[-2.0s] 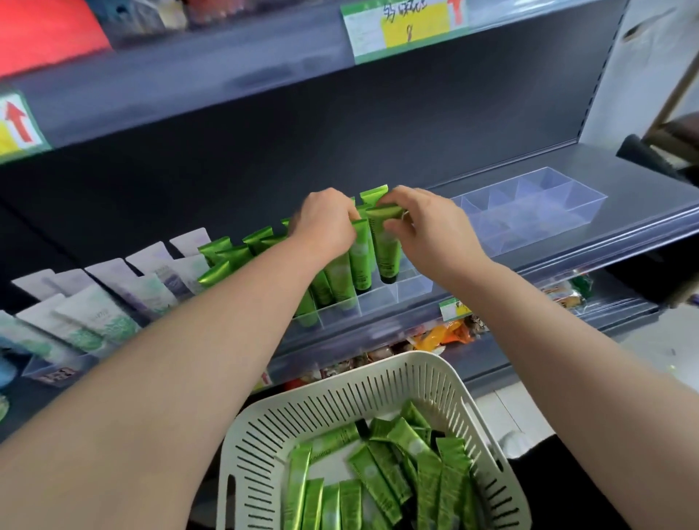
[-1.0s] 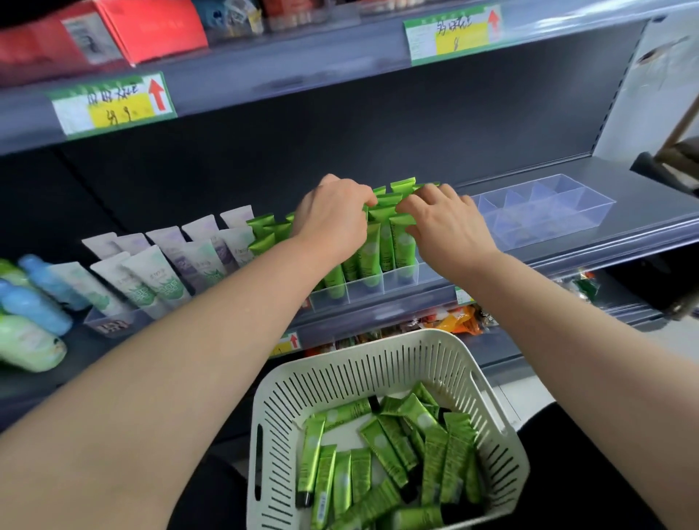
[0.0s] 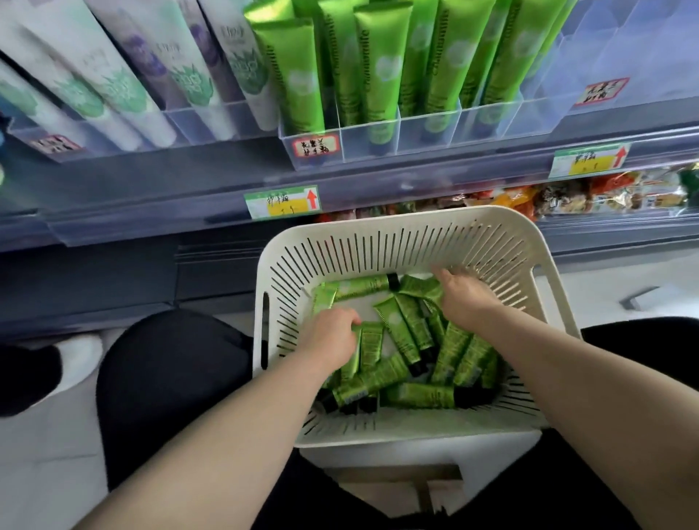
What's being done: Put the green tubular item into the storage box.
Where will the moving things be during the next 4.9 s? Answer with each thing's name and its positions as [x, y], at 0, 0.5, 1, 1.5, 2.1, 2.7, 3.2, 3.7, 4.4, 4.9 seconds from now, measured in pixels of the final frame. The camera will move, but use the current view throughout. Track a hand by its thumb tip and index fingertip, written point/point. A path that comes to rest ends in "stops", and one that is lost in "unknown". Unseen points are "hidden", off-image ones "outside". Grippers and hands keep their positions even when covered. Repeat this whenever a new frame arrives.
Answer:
green tube: [369, 382] [393, 373] [372, 313] outside [577, 7] [562, 13] stops
green tube: [428, 291] [434, 298] [455, 272] [617, 112] [631, 15] [561, 47] outside outside stops
clear plastic divided storage box: [421, 118] [421, 118] [421, 118] [421, 118] [421, 118] [421, 118] [421, 118] [422, 121] [423, 123] [422, 100]
left hand: [347, 330]/[360, 320] [394, 393]/[384, 354] [387, 294]/[384, 282] outside outside outside outside [336, 186]/[346, 114] [414, 186]/[367, 112] [411, 150]/[364, 78]
right hand: [454, 296]/[434, 260] [438, 286]/[430, 280] [464, 244]/[445, 234] outside/[686, 17] outside outside outside [514, 158]/[493, 97] [468, 153]/[507, 90] [466, 120]/[494, 70]

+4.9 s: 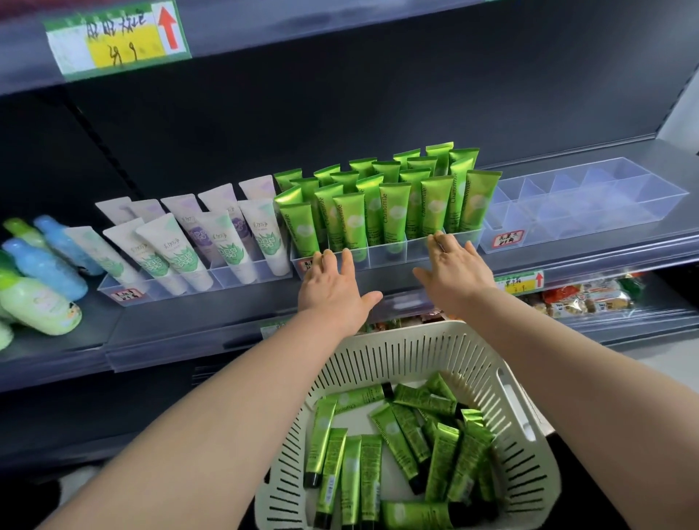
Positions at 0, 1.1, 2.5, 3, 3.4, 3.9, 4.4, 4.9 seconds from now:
clear plastic divided storage box: [388, 249] [377, 210] [371, 213] stops
clear plastic divided storage box: [579, 202] [579, 202] [449, 239] [389, 250] [386, 256] stops
left hand: [379, 286]/[344, 243] [369, 237]/[338, 203] [370, 259]/[366, 232] [330, 300]/[321, 282] [343, 340]/[353, 310] [349, 438]/[353, 428] [347, 448]/[353, 435] [336, 454]/[339, 441]
right hand: [416, 264]/[431, 232] [403, 220]/[414, 199] [433, 260]/[429, 233] [401, 293]/[390, 250] [412, 328]/[387, 293] [447, 421]/[417, 404] [432, 437]/[416, 422] [419, 466]/[419, 446]

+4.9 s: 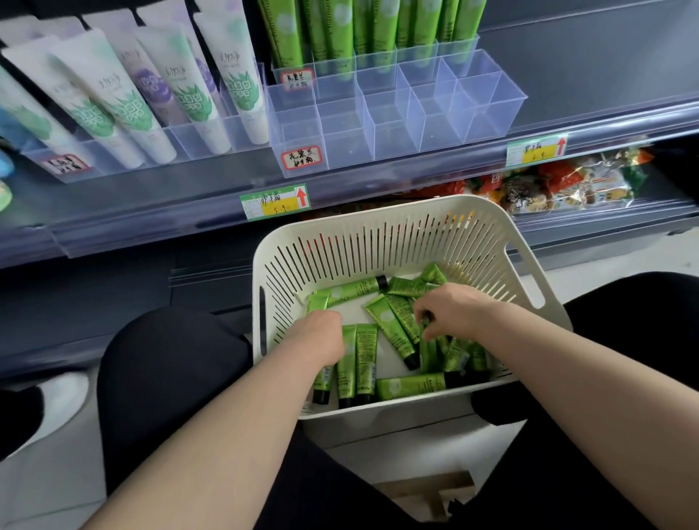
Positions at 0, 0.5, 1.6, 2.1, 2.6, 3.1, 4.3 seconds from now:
green tube: [366, 362] [366, 362] [348, 328] [275, 16] [289, 56] [275, 54] [275, 54]
green tube: [430, 345] [421, 314] [415, 271] [394, 147] [370, 62] [319, 5] [298, 56]
left hand: [333, 337]/[335, 326] [348, 337]/[347, 331] [369, 296]/[352, 284] outside [271, 13]/[284, 2] [226, 10]/outside [306, 148]/[324, 144]
right hand: [421, 340]/[421, 323] [411, 285]/[417, 283] [419, 240]/[410, 226] [413, 88]/[386, 73] outside outside [382, 126]/[368, 108]

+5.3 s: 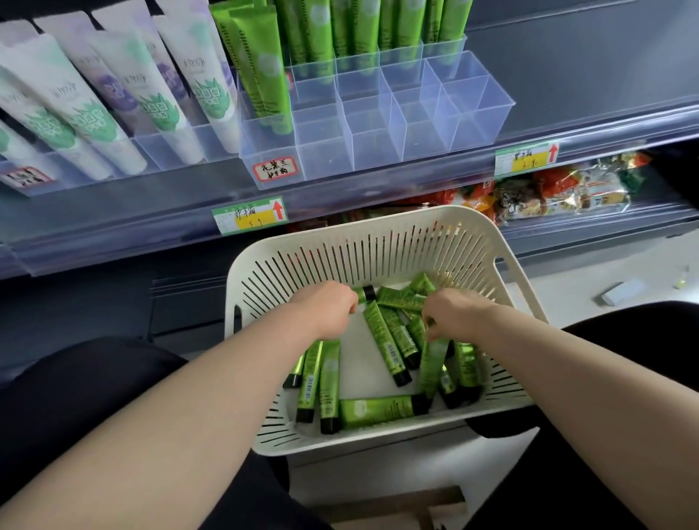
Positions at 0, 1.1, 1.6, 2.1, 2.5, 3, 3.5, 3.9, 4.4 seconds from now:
green tube: [387, 343] [368, 346] [312, 124] [303, 21] [297, 41] stops
green tube: [434, 364] [427, 309] [399, 171] outside [329, 7] [318, 59] [317, 67] stops
left hand: [341, 310]/[354, 303] [371, 319]/[368, 293] [301, 78]/[313, 45] outside outside outside [309, 43]/[334, 39] [353, 268]/[366, 261] [327, 311]/[336, 305]
right hand: [425, 339]/[432, 328] [429, 277]/[416, 269] [412, 117]/[388, 100] outside outside [323, 4]/outside [379, 64]/[369, 34] [430, 266]/[409, 257] [417, 299]/[390, 283]

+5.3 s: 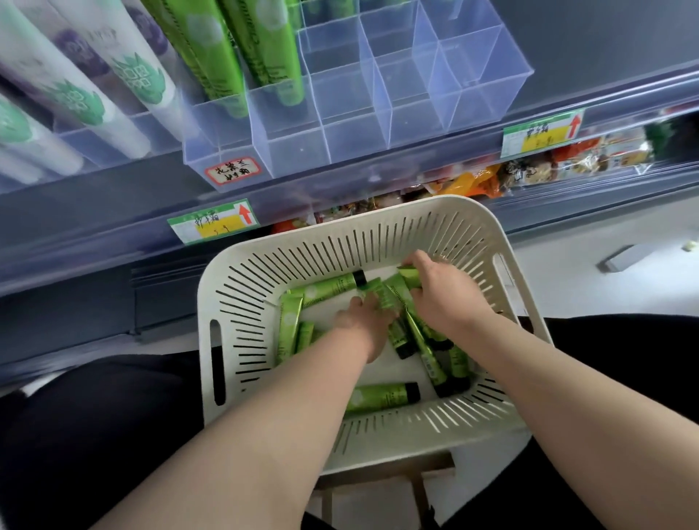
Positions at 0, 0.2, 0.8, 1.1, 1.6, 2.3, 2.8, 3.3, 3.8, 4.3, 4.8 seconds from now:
green tube: [390, 320] [357, 325] [359, 347] [364, 333] [370, 326] [333, 263] outside outside [308, 1] stops
green tube: [419, 284] [407, 299] [401, 305] [414, 316] [399, 289] [397, 286] outside outside outside [352, 17] [352, 17]
left hand: [359, 334]/[397, 307] [359, 343]/[356, 328] [348, 316]/[352, 316] [366, 337]/[358, 328] [382, 338]/[357, 315] [330, 242]/[335, 215] outside outside outside outside [327, 279]/[345, 262]
right hand: [422, 287]/[410, 263] [414, 289]/[396, 266] [399, 291]/[382, 272] [406, 287]/[380, 273] [415, 270]/[384, 255] [400, 260]/[375, 231] outside outside outside outside [421, 263]/[396, 242]

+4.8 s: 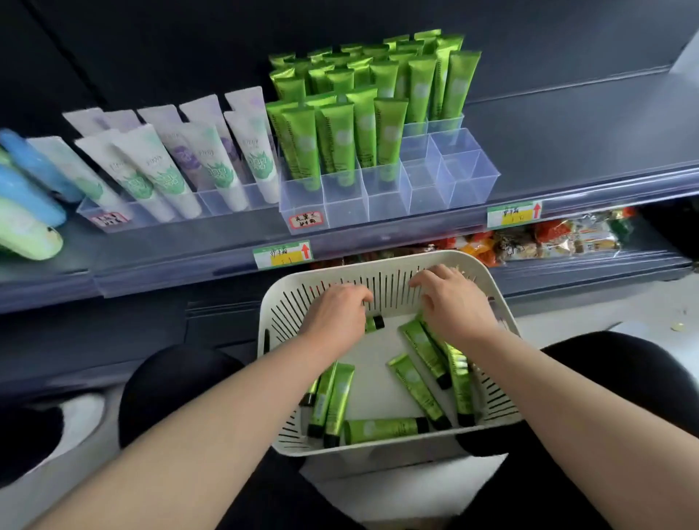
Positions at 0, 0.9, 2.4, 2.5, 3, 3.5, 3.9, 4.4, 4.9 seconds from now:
green tube: [384, 429] [384, 429] [364, 325] [364, 282] [439, 84] [415, 119] [409, 117] stops
green tube: [461, 382] [439, 387] [419, 306] [427, 272] [496, 111] [473, 94] [429, 119] [429, 128] [429, 128]
left hand: [360, 301]/[373, 292] [353, 380]/[364, 373] [363, 309]/[362, 303] [364, 266]/[364, 252] [436, 51]/[439, 28] [406, 81]/[421, 79] [379, 66]/[404, 62] [374, 87]/[392, 85] [369, 318]/[379, 311]
right hand: [430, 294]/[411, 279] [432, 379]/[428, 361] [419, 291]/[414, 279] [429, 258]/[423, 243] [510, 86]/[501, 68] [487, 64]/[481, 43] [436, 93]/[424, 77] [441, 98]/[441, 67] [430, 299]/[414, 281]

